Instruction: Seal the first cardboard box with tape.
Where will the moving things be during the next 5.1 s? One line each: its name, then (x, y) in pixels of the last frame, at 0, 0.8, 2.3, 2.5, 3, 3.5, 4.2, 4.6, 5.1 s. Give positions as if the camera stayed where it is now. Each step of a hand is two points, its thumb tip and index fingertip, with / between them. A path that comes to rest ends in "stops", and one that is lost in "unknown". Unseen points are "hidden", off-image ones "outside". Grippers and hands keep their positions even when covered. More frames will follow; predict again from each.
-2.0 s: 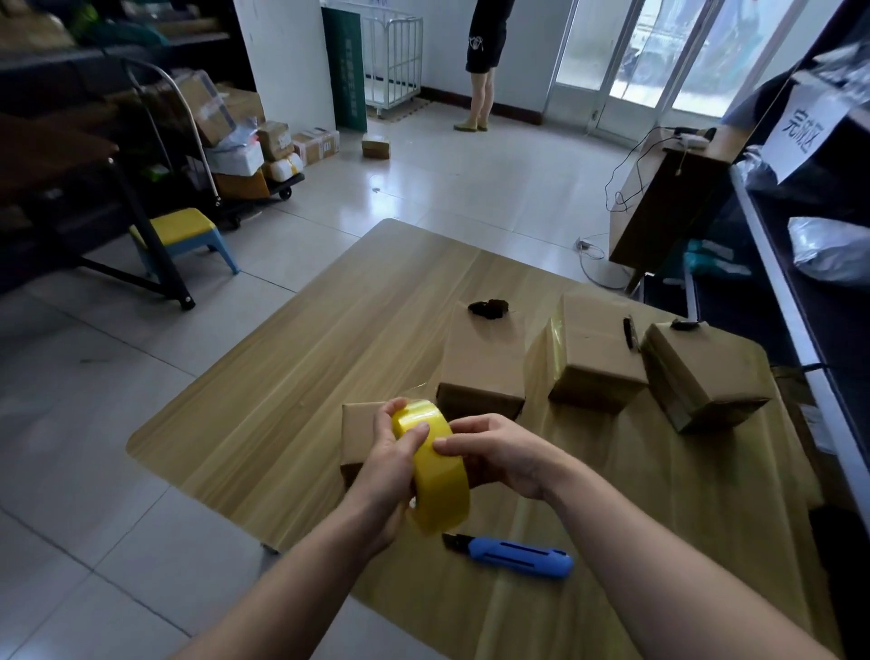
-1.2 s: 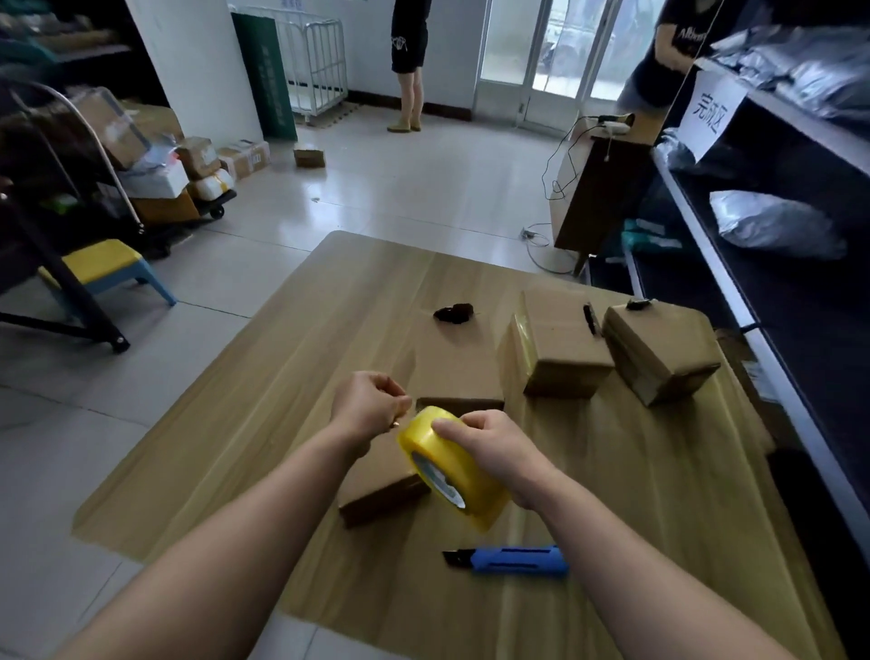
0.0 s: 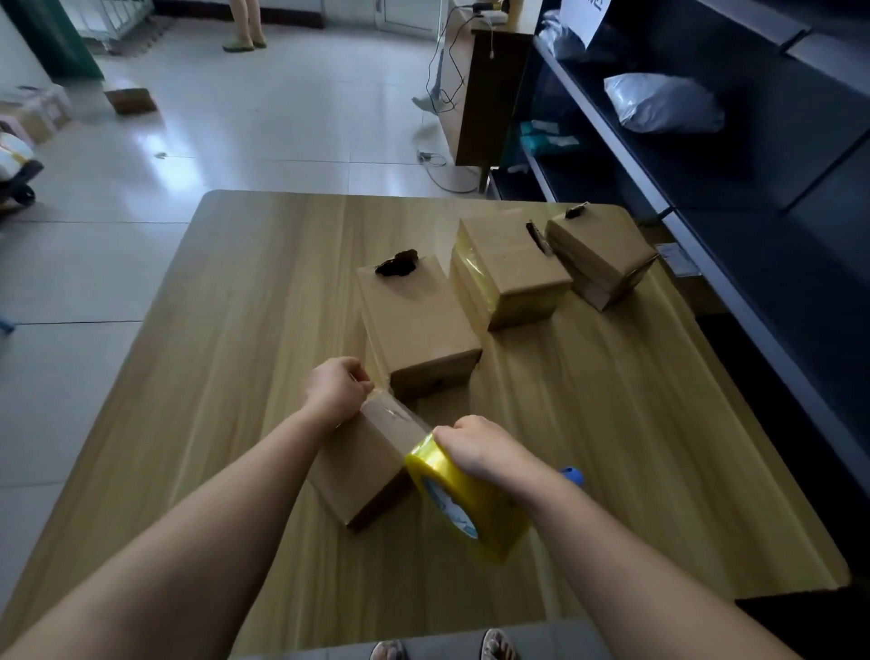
yellow tape roll: (466, 498) (461, 503) (460, 484) (456, 434) (468, 397) (484, 415) (458, 443) (456, 454) (442, 473)
small cardboard box with white label: (362, 467) (365, 465) (360, 464) (363, 452) (361, 432) (361, 431) (339, 466) (341, 478) (346, 471)
left hand: (369, 381)/(369, 383) (370, 390)/(358, 399) (392, 477)/(387, 382) (390, 454)/(367, 371) (373, 423)/(352, 357) (355, 420)/(352, 366) (332, 450)/(345, 401) (337, 465)/(344, 428) (364, 443)/(323, 399)
right hand: (436, 424)/(451, 424) (433, 438)/(448, 436) (408, 479)/(442, 423) (438, 442)/(442, 390) (436, 397)/(435, 328) (445, 418)/(435, 347) (419, 447)/(407, 383) (416, 459)/(405, 396) (404, 469)/(402, 412)

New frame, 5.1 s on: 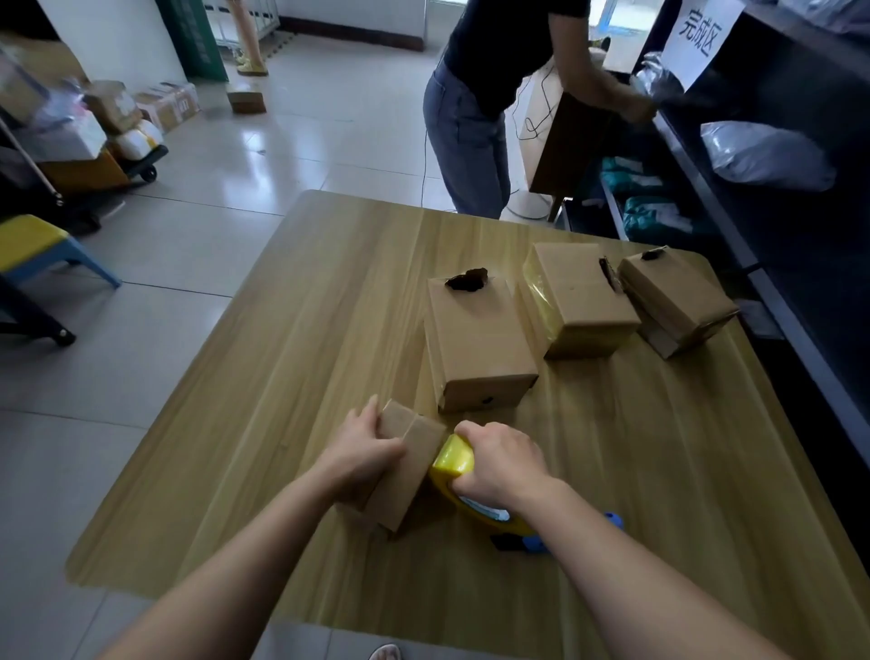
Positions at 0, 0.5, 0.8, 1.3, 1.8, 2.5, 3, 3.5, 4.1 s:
yellow tape roll: (481, 490) (481, 487) (469, 461) (506, 445) (516, 459) (500, 483) (469, 480) (472, 485) (481, 452)
small cardboard box with white label: (394, 467) (399, 470) (391, 458) (390, 441) (403, 449) (398, 471) (385, 483) (389, 489) (391, 477)
left hand: (412, 444)/(379, 395) (431, 474)/(407, 386) (419, 458)/(397, 377) (410, 431)/(390, 365) (403, 438)/(400, 384) (394, 457)/(387, 421) (380, 460)/(379, 439) (448, 504)/(416, 416) (426, 473)/(417, 402)
right hand: (446, 477)/(451, 422) (453, 479)/(459, 421) (471, 485)/(479, 427) (484, 449)/(487, 391) (480, 463)/(479, 402) (461, 475)/(463, 415) (447, 473)/(447, 429) (448, 473)/(451, 429) (468, 461)/(477, 403)

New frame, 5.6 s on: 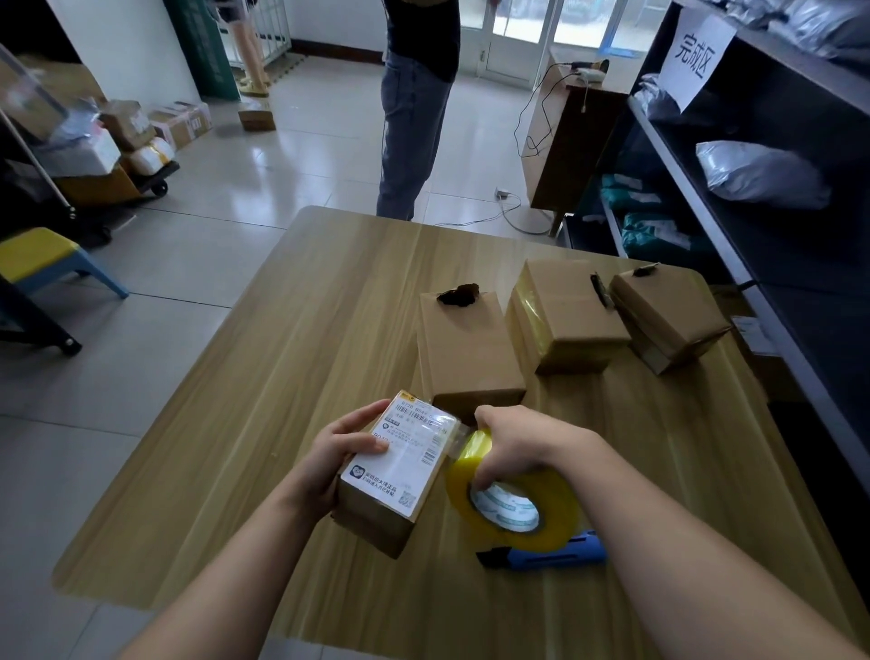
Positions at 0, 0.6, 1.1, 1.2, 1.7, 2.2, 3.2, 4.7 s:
yellow tape roll: (511, 497) (486, 515) (480, 518) (481, 518) (447, 489) (453, 516) (447, 553) (441, 540)
small cardboard box with white label: (394, 471) (390, 482) (392, 480) (393, 475) (367, 459) (363, 467) (361, 457) (360, 443)
left hand: (390, 457)/(401, 406) (381, 465)/(396, 422) (438, 516)/(425, 426) (420, 505)/(424, 420) (375, 463)/(392, 395) (366, 468)/(395, 406) (362, 470)/(402, 408) (402, 430)/(383, 390)
right hand: (470, 486)/(470, 431) (449, 507)/(456, 455) (441, 500)/(454, 453) (441, 502)/(454, 454) (412, 469)/(430, 430) (401, 479)/(424, 443) (397, 518)/(426, 472) (396, 493)/(429, 471)

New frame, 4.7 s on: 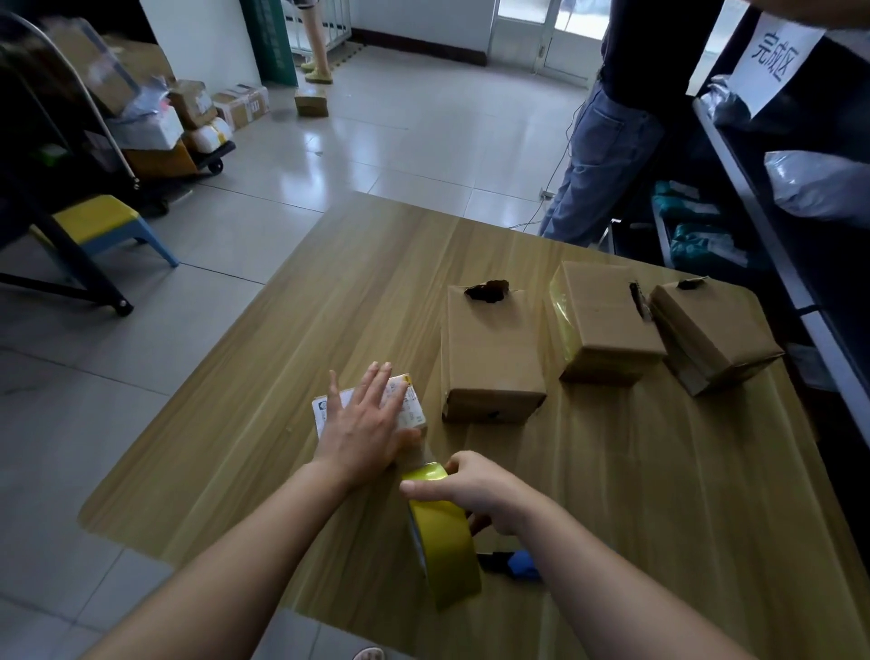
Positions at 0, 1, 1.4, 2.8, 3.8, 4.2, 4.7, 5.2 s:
yellow tape roll: (440, 535) (439, 527) (445, 538) (447, 544) (446, 548) (445, 548) (445, 557) (449, 564)
small cardboard box with white label: (370, 427) (387, 456) stops
blue utility knife: (525, 565) (548, 576) (537, 552) (479, 464) (481, 440) (488, 435) (498, 442) (461, 471)
left hand: (414, 420)/(400, 378) (444, 466)/(419, 467) (443, 493)/(445, 492) (445, 489)/(418, 475) (443, 486)/(426, 471) (441, 489)/(422, 473) (446, 499)/(423, 480) (447, 502)/(431, 485)
right hand: (400, 481)/(436, 464) (542, 567)/(536, 530) (509, 552)/(508, 518) (417, 453)/(449, 458) (416, 450)/(450, 432) (429, 448)/(459, 428) (435, 447)/(477, 442) (429, 476)/(437, 458)

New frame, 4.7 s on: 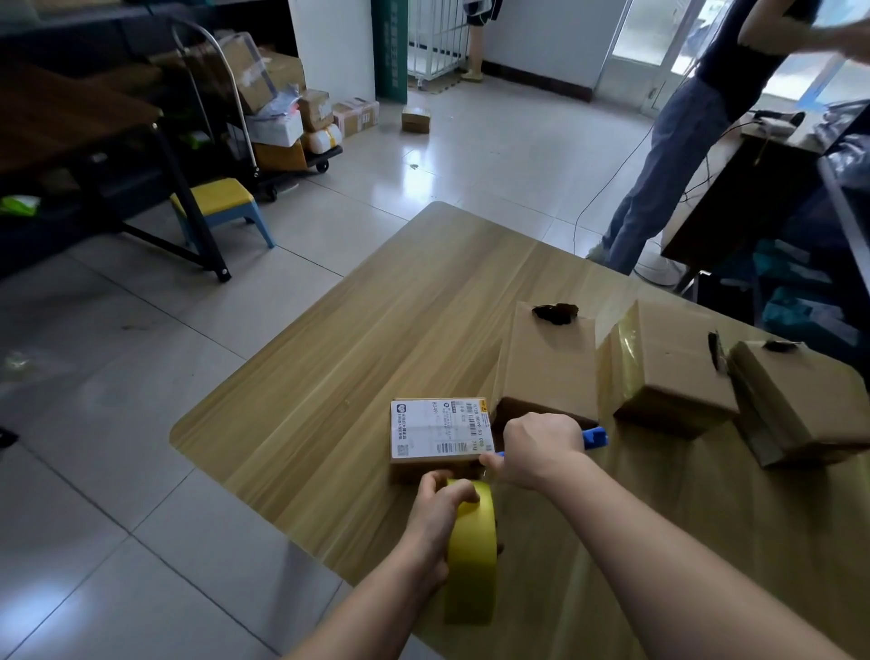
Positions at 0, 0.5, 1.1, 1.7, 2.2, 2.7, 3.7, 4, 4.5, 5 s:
yellow tape roll: (470, 551) (472, 558) (468, 563) (465, 560) (459, 565) (496, 591) (480, 588) stops
small cardboard box with white label: (440, 437) (440, 437) (440, 437) (440, 437) (440, 437) (440, 437) (440, 437) (447, 433) (457, 455) (451, 454)
blue utility knife: (546, 445) (504, 466) (500, 475) (518, 482) (521, 488) (567, 553) (548, 559) (501, 516) stops
left hand: (482, 496)/(462, 476) (482, 499)/(469, 481) (499, 523)/(462, 461) (497, 496)/(493, 476) (486, 485)/(487, 491) (488, 517)/(493, 528) (487, 480)/(490, 471) (447, 463)/(457, 386) (483, 454)/(436, 407) (478, 448)/(430, 417)
right hand: (479, 446)/(521, 451) (469, 471)/(478, 458) (466, 478)/(471, 471) (483, 485)/(483, 483) (488, 498)/(486, 486) (529, 496)/(533, 525) (526, 506)/(528, 493) (487, 461)/(492, 428) (478, 425)/(483, 417) (475, 420)/(475, 419)

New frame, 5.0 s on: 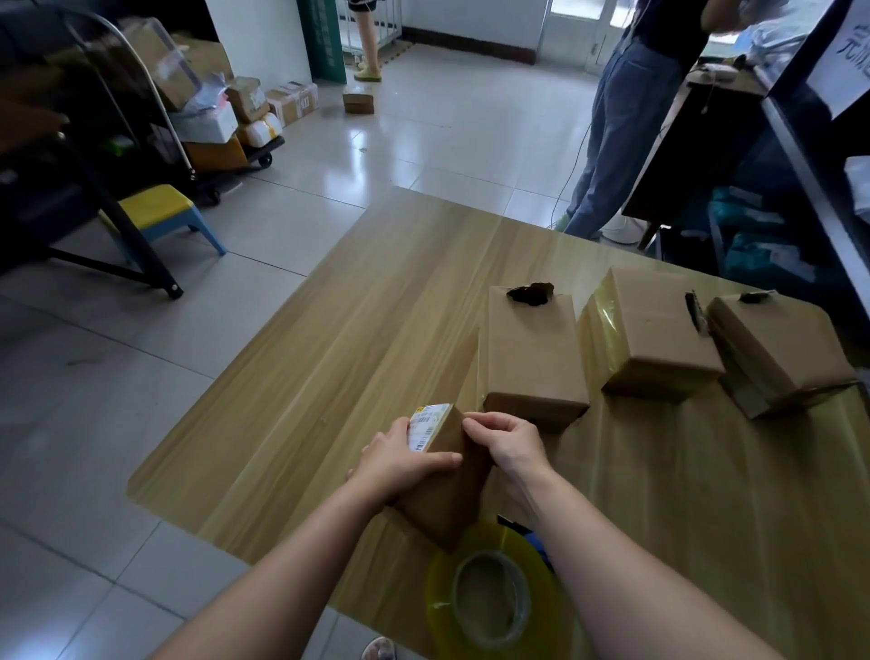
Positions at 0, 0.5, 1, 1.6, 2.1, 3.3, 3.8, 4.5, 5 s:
small cardboard box with white label: (440, 474) (430, 465) (421, 468) (414, 477) (403, 483) (409, 480) (406, 482) (414, 459) (416, 470)
left hand: (469, 455)/(414, 424) (451, 422)/(410, 395) (431, 410)/(417, 403) (452, 396)/(446, 367) (454, 421)/(415, 403) (450, 401)/(439, 373) (459, 431)/(417, 412) (424, 407)/(421, 399) (441, 393)/(422, 406)
right hand: (461, 423)/(462, 420) (476, 407)/(461, 421) (453, 402)/(444, 404) (455, 419)/(434, 422) (455, 434)/(433, 428) (454, 410)/(437, 416) (467, 407)/(437, 428) (423, 404)/(434, 403) (460, 395)/(438, 413)

